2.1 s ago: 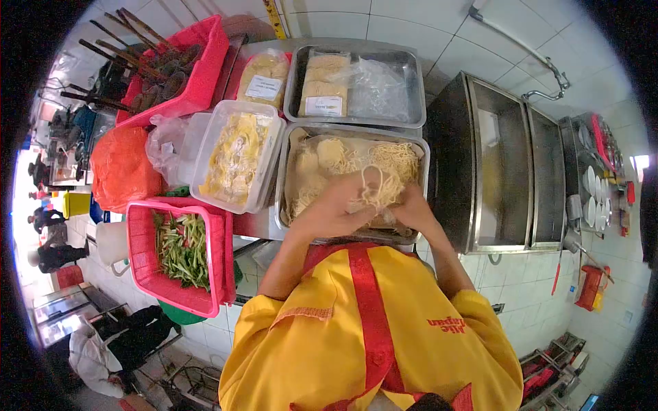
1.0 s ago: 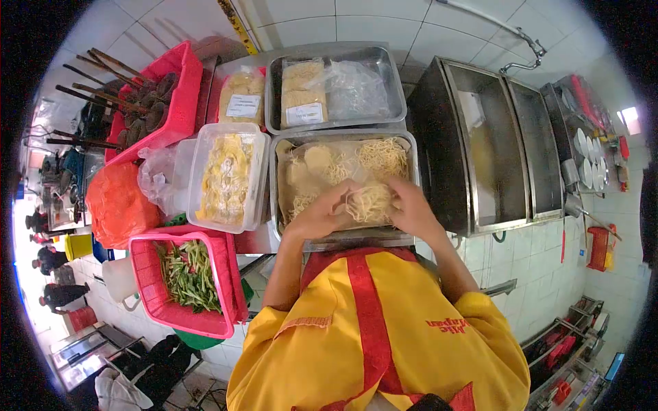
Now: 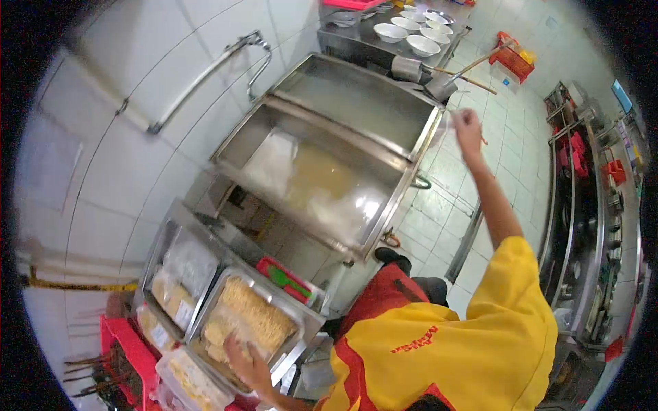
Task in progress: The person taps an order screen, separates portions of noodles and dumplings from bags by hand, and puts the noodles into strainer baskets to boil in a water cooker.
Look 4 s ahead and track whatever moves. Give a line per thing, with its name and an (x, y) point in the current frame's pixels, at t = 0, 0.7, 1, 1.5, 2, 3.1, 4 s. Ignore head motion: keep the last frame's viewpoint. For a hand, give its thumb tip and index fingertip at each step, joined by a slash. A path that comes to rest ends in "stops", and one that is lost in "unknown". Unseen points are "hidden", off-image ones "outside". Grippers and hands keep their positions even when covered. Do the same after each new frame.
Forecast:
mesh strainer with dark wooden handle: (440, 88) (438, 88) (437, 59) (321, 206) outside outside outside
mesh strainer with brown wooden handle: (407, 70) (409, 68) (412, 66) (348, 274) outside outside outside
portion of yellow noodles: (242, 298) (242, 298) (242, 298) (242, 298) hidden (242, 305) (181, 336)
left hand: (248, 345)/(235, 335) (365, 233)/(354, 231) (364, 253)/(352, 245) (388, 330)/(344, 324) outside outside outside
right hand: (452, 114)/(457, 113) (467, 54)/(463, 60) (452, 18)/(446, 24) (372, 200)/(365, 213) outside (245, 314)/(225, 327) (179, 358)/(161, 370)

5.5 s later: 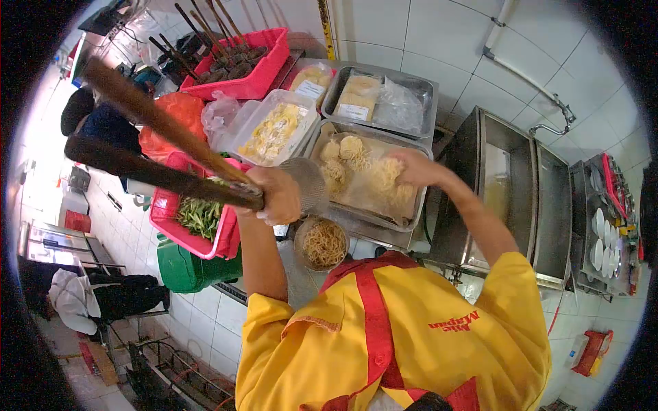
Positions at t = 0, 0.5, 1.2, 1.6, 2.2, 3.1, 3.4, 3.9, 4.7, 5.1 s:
mesh strainer with dark wooden handle: (321, 244) hidden hidden (337, 225) (315, 237) (314, 235) (324, 232) (398, 240) (511, 248) (493, 240)
mesh strainer with brown wooden handle: (305, 185) hidden hidden (332, 168) (290, 184) (299, 180) (327, 173) (412, 178) (502, 201) (498, 226)
portion of yellow noodles: (323, 245) hidden hidden (348, 221) (320, 231) (315, 230) (324, 226) (435, 241) (537, 253) (516, 244)
portion of yellow noodles: (389, 175) (345, 152) (353, 157) (359, 161) (298, 176) (297, 175) (326, 162) (477, 185) (550, 220) (535, 235)
metal tongs: hidden hidden hidden hidden hidden hidden hidden (612, 275) (583, 281) (573, 278)
right hand: (397, 182)/(381, 161) (361, 165)/(336, 143) (397, 153)/(380, 114) (438, 139)/(389, 139) (377, 187)/(378, 181) (388, 191)/(395, 182) (402, 151)/(401, 146) (460, 172)/(460, 154) (582, 298)/(585, 296) (574, 295)/(575, 290)

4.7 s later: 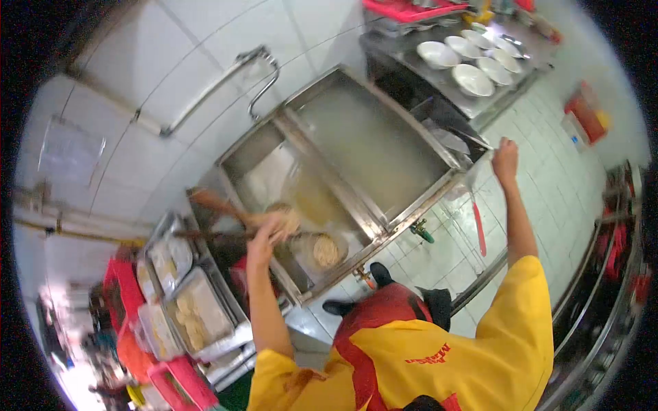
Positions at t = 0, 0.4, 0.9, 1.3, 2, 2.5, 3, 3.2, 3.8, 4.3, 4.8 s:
mesh strainer with dark wooden handle: (323, 252) (314, 251) (310, 269) (303, 271) hidden hidden (302, 260) stops
mesh strainer with brown wooden handle: (283, 219) (326, 216) (333, 238) (335, 246) stops
portion of yellow noodles: (325, 251) (314, 251) (304, 276) hidden hidden hidden (301, 273) hidden hidden hidden hidden
portion of yellow noodles: (286, 221) (325, 217) (319, 252) hidden hidden hidden (327, 256) hidden hidden hidden hidden
metal tongs: (475, 141) (470, 142) (379, 239) (315, 265) (315, 273) (383, 252) (453, 225) (488, 160) hidden hidden hidden
portion of yellow noodles: (185, 304) (185, 304) (185, 304) (185, 304) (185, 304) (185, 304) (185, 304) (185, 304) (185, 304) (187, 306) (198, 304)
left hand: (264, 216)/(274, 222) (312, 217)/(313, 214) (290, 225)/(297, 244) (296, 229)/(300, 248) (292, 223)/(296, 247) (295, 224)/(299, 240) (289, 255)/(278, 242) (261, 298)/(253, 290) (195, 346)/(188, 345) (190, 347)/(179, 344) (186, 345)/(178, 336)
right hand: (500, 152)/(502, 145) (493, 151)/(489, 144) (421, 227)/(410, 221) (343, 240)/(346, 239) (350, 244)/(351, 241) (317, 261)/(318, 258) (474, 216)/(464, 208) (508, 168)/(506, 157) (248, 263)/(248, 257) (184, 310)/(176, 307) (198, 316)/(183, 302)

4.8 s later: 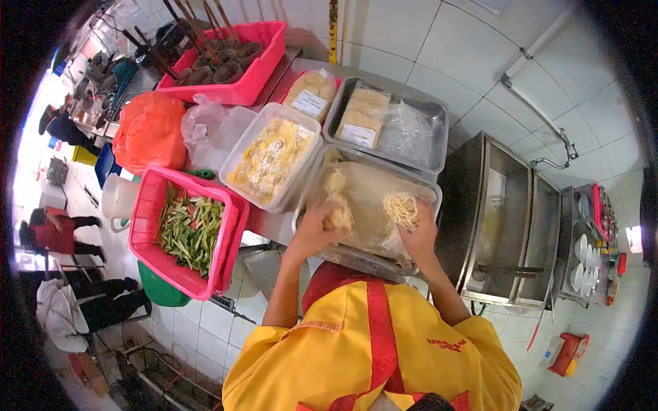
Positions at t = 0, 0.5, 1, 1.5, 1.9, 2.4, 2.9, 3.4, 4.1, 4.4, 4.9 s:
portion of yellow noodles: (402, 210) (404, 206) (410, 202) (407, 208) (405, 215) (408, 212) (428, 216) (426, 212) (414, 210) (407, 219) (408, 198)
portion of yellow noodles: (337, 218) (342, 226) (350, 231) (348, 231) (349, 231) (359, 231) (376, 232) (376, 232) (376, 232) (358, 223) (350, 228)
left hand: (343, 231)/(339, 209) (345, 239)/(345, 215) (342, 239)/(347, 218) (338, 237)/(343, 221) (341, 239)/(343, 222) (389, 214)/(387, 186) (393, 224)/(400, 200) (388, 214)/(397, 187) (391, 208)/(393, 185) (363, 236)/(355, 207) (345, 238)/(337, 216)
right hand: (400, 223)/(411, 197) (398, 216)/(411, 193) (406, 213)/(412, 190) (409, 216)/(412, 194) (412, 217)/(415, 189) (410, 223)/(416, 189) (452, 216)/(453, 193) (417, 219)/(421, 191) (427, 217)/(425, 191) (416, 219)/(414, 206) (401, 208)/(393, 193)

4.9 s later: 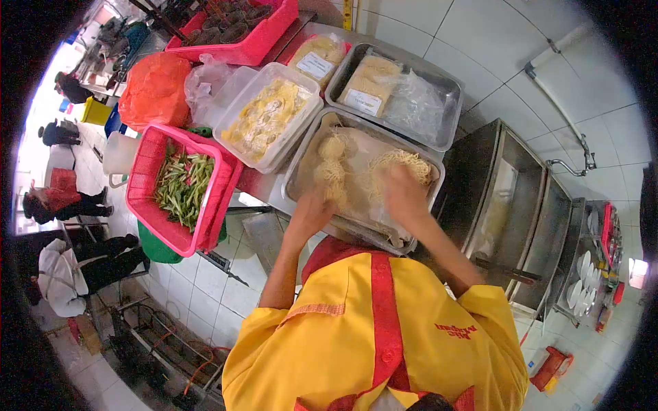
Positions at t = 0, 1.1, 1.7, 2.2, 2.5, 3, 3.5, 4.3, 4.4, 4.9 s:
pair of wooden-handled mesh strainers: hidden hidden hidden hidden hidden hidden hidden (211, 20) (211, 20) (243, 18)
portion of yellow noodles: (335, 195) (384, 206) (371, 206) (387, 206) (376, 207) (395, 196) (380, 201) (374, 207) stops
left hand: (334, 206)/(328, 181) (377, 201)/(372, 180) (351, 183)/(350, 175) (365, 210)/(374, 188) (374, 202)/(370, 183) (368, 209)/(374, 184) (366, 210)/(368, 176) (234, 43)/(234, 39) (215, 14)/(212, 12) outside
right hand: (396, 181)/(389, 164) (391, 189)/(388, 185) (385, 211)/(389, 190) (402, 208)/(411, 186) (387, 212)/(386, 192) (417, 199)/(414, 180) (393, 212)/(395, 185) (376, 218)/(381, 200) (379, 218)/(385, 203) (393, 216)/(409, 202)

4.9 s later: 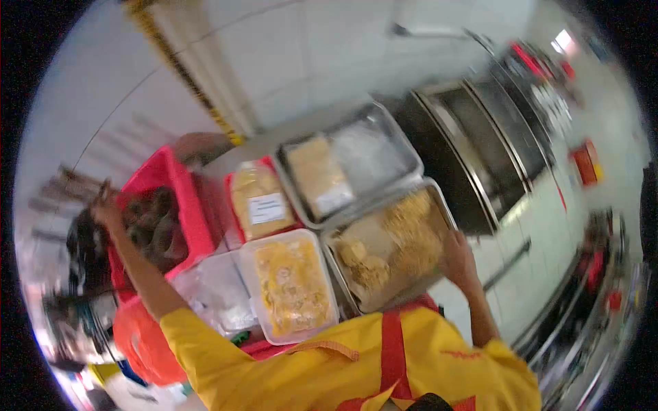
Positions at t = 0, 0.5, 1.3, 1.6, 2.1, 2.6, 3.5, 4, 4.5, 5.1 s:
pair of wooden-handled mesh strainers: (149, 218) (153, 224) (494, 344) (511, 346) (494, 347) (463, 347) (468, 298) (457, 310) (523, 294) (599, 268)
portion of yellow noodles: (408, 214) (408, 214) (408, 214) (408, 214) (408, 214) (435, 224) (442, 303) (422, 305) (495, 299) (586, 276)
portion of yellow noodles: (419, 254) (413, 250) (479, 235) (435, 263) (427, 299) (429, 288) (466, 238) (432, 242) (550, 245) (594, 244)
left hand: (110, 190)/(103, 188) (72, 214)/(69, 210) (493, 270)/(480, 257) (523, 285)/(512, 268) (448, 344)/(420, 312) (456, 266)/(435, 259) (516, 171)/(487, 171) (470, 183)/(445, 186) (564, 204)/(553, 206) (616, 231)/(609, 228)
right hand: (446, 254)/(447, 235) (415, 259)/(439, 234) (505, 269)/(498, 223) (472, 266)/(465, 227) (406, 225)/(393, 235) (431, 223)/(420, 214) (461, 283)/(456, 267) (403, 254)/(401, 241) (484, 251)/(479, 247) (558, 266)/(542, 265)

